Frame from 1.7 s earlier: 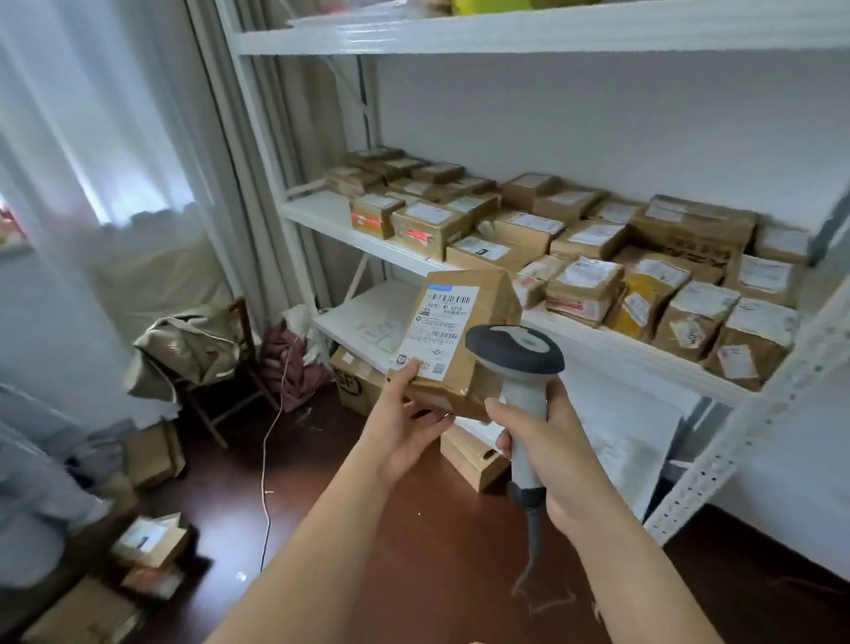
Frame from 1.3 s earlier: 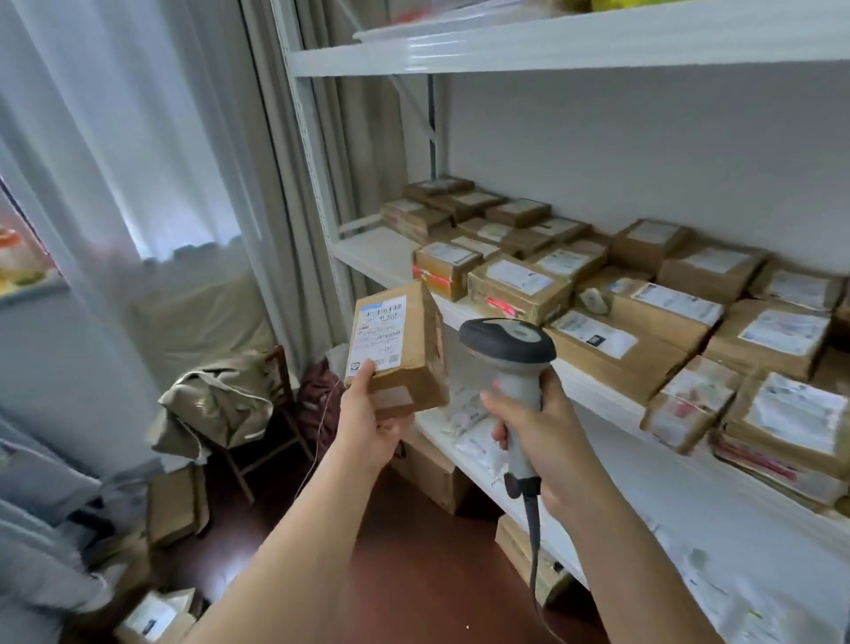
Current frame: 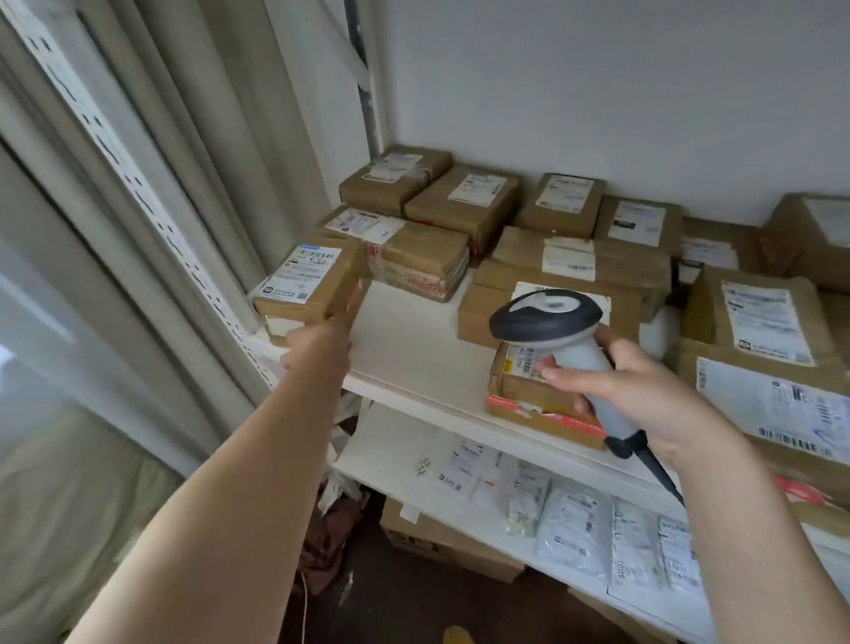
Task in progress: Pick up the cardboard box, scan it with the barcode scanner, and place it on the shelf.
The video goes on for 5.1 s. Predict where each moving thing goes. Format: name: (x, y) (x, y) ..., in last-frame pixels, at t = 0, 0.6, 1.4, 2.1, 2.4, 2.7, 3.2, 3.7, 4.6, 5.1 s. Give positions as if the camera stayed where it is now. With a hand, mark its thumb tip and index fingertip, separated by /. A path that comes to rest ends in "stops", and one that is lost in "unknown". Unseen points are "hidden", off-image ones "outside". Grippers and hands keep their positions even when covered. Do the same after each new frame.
gray and black barcode scanner: (568, 351) (753, 497) hidden hidden hidden hidden hidden hidden hidden hidden
left hand: (336, 313)/(314, 331) (464, 319)/(446, 290) unknown
right hand: (539, 370)/(549, 345) (688, 504)/(705, 463) unknown

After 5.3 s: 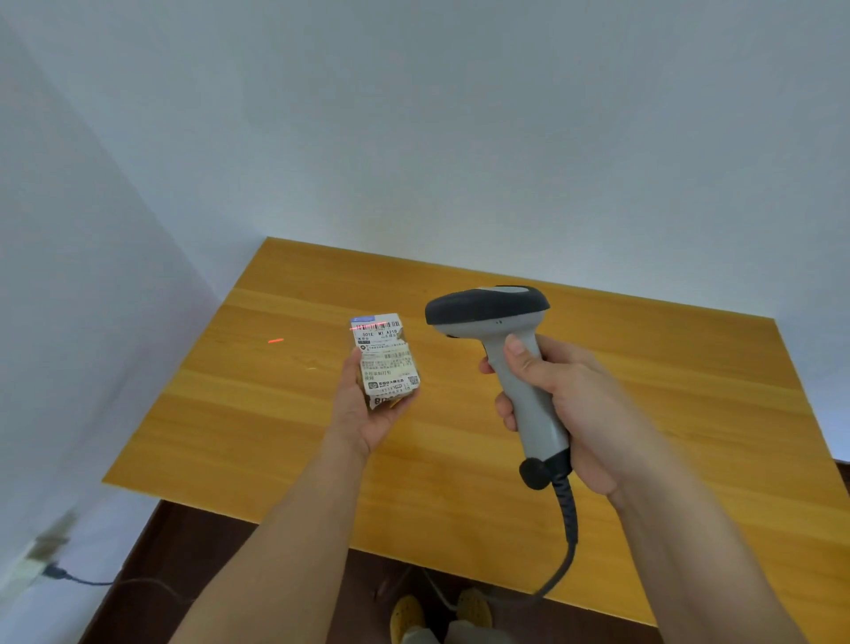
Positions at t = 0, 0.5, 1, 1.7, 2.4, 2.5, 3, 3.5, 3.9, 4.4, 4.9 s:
small flat cardboard box with label: (385, 360) (380, 356) (378, 422) (377, 422) (358, 454) (312, 472) outside hidden hidden hidden hidden
gray and black barcode scanner: (511, 355) (522, 355) (465, 415) (445, 418) (445, 429) (430, 431) outside hidden hidden hidden hidden
left hand: (366, 348)/(389, 350) (384, 365)/(381, 358) (385, 440)/(354, 450) (398, 478)/(400, 434) (364, 473)/(337, 476) (332, 489)/(309, 498) outside unknown
right hand: (496, 341)/(477, 350) (506, 337)/(486, 349) (447, 398)/(440, 408) (430, 408)/(420, 420) (422, 428)/(418, 424) (402, 443)/(403, 426) outside unknown

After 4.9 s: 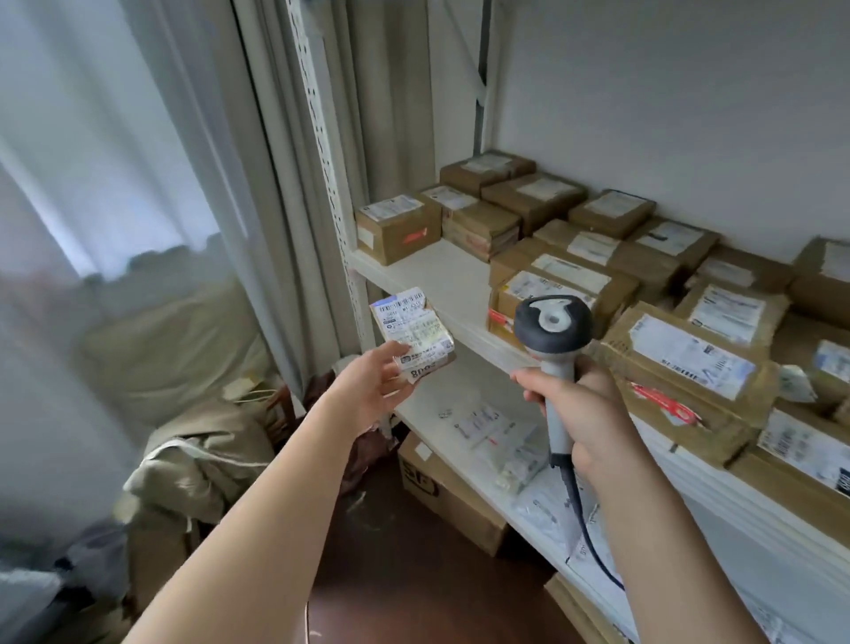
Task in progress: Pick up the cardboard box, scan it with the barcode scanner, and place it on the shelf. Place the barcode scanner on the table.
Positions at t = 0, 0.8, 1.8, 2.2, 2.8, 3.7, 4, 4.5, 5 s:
small flat cardboard box with label: (412, 335) (461, 279) (479, 290) (476, 291) (476, 291) hidden hidden hidden hidden
gray and black barcode scanner: (556, 363) (549, 286) (558, 291) (567, 293) (825, 459) hidden hidden hidden hidden
left hand: (413, 353)/(414, 355) (444, 300)/(447, 296) (461, 298)/(456, 297) (445, 274)/(448, 276) (684, 292)/(693, 297) unknown
right hand: (514, 372)/(527, 365) (520, 294)/(528, 298) (528, 296)/(541, 293) (534, 292)/(548, 290) (751, 428)/(787, 439) unknown

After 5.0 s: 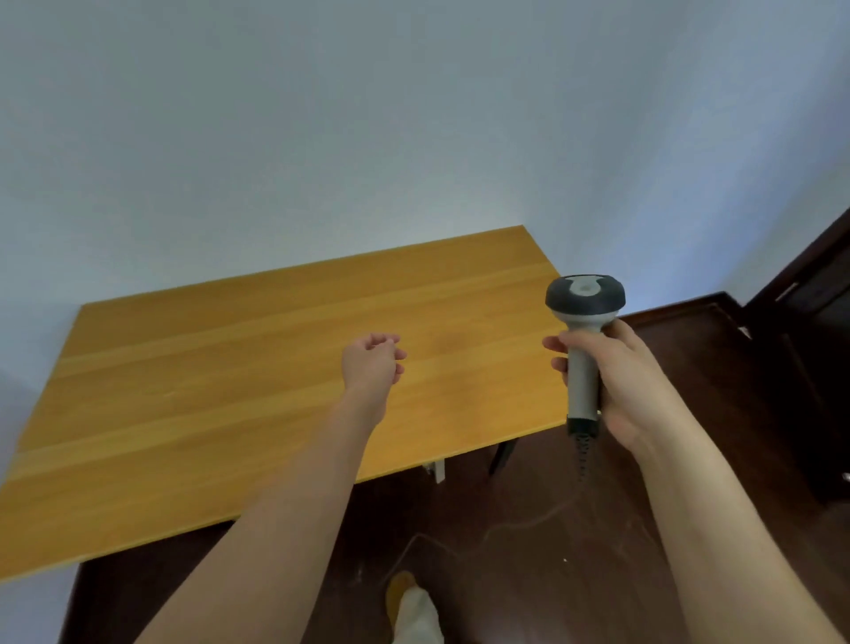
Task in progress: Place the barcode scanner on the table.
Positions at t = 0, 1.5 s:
gray and black barcode scanner: (584, 335) (507, 322)
left hand: (385, 341)/(397, 340) (421, 300)/(429, 296)
right hand: (557, 332)/(565, 314) (498, 333)/(518, 317)

